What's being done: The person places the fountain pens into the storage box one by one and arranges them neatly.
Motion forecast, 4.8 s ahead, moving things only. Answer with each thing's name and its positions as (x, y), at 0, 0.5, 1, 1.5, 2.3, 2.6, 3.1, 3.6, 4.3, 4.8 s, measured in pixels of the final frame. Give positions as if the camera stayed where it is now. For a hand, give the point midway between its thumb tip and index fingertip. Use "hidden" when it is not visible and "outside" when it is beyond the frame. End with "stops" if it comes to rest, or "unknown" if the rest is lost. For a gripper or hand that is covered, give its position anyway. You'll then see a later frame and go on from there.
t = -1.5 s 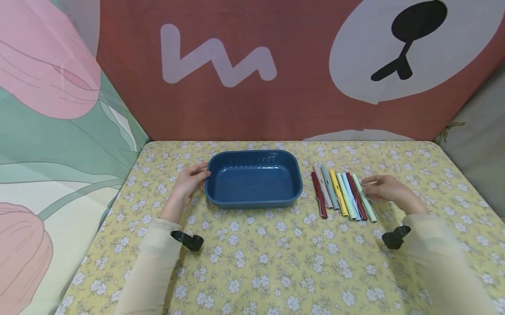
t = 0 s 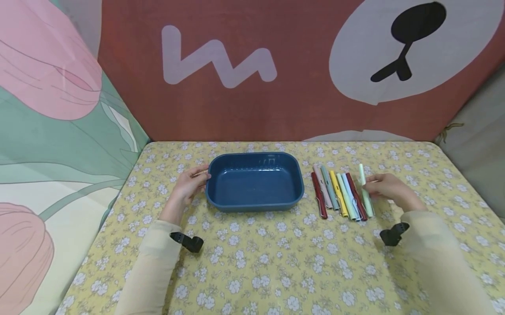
pale green fountain pen: (365, 190) (363, 183) (345, 170) (310, 164) (266, 171) (256, 177) (244, 184) (238, 187) (231, 188) (232, 189)
right hand: (367, 185) (362, 176) (345, 161) (309, 157) (266, 164) (255, 170) (244, 179) (239, 185) (232, 186) (232, 188)

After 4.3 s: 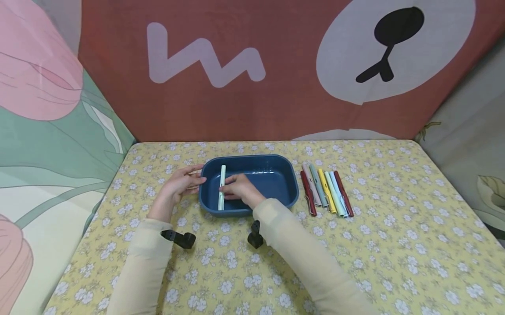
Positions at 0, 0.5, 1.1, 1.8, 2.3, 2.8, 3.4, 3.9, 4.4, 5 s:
right hand: (223, 186) (223, 188) (223, 190) (223, 191) (224, 190) (224, 186) (230, 175) (267, 160) (308, 159) (337, 168)

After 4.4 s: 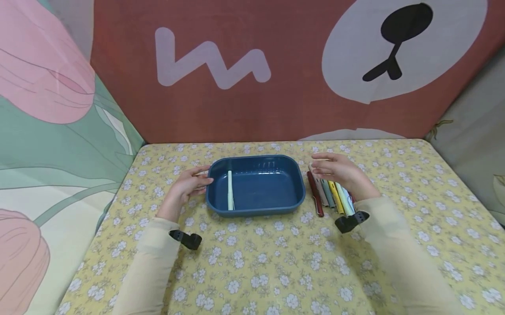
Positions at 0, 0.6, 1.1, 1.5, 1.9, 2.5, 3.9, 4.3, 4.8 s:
dark red fountain pen: (352, 194) (352, 194) (352, 194) (352, 194) (352, 194) (352, 194) (356, 191) (356, 190) (359, 184)
right hand: (314, 159) (344, 168) (353, 174) (354, 179) (354, 181) (351, 184) (353, 183) (355, 181) (358, 176)

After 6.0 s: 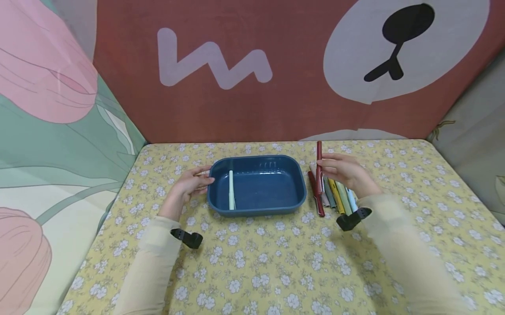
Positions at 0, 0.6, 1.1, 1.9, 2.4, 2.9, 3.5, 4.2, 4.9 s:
dark red fountain pen: (320, 168) (298, 167) (282, 170) (260, 180) (252, 183) (246, 185) (241, 187) (238, 188) (237, 190)
right hand: (322, 157) (302, 158) (285, 160) (263, 169) (255, 174) (248, 178) (242, 182) (239, 184) (238, 186)

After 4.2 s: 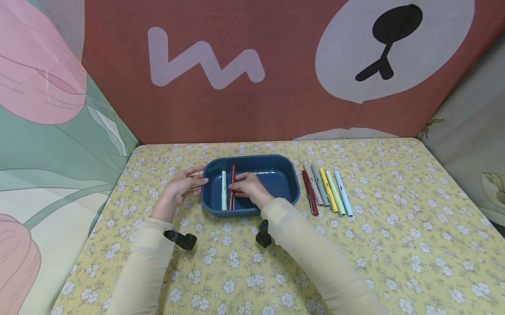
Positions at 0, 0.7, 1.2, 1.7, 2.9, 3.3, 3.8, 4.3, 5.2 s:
right hand: (233, 184) (232, 187) (231, 189) (231, 184) (269, 150) (296, 142) (327, 149) (341, 162) (348, 172)

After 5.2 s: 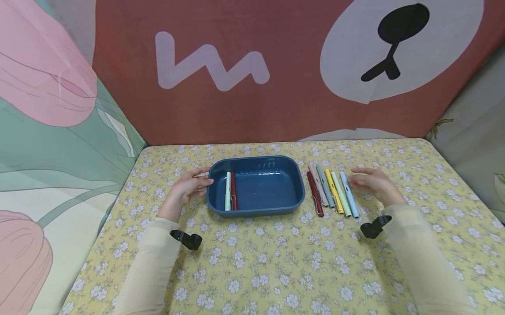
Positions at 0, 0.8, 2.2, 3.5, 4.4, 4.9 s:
light blue fountain pen: (350, 194) (350, 194) (350, 192) (351, 174) (331, 165) (315, 162)
right hand: (354, 173) (347, 179) (347, 180) (355, 159) (338, 149) (320, 149)

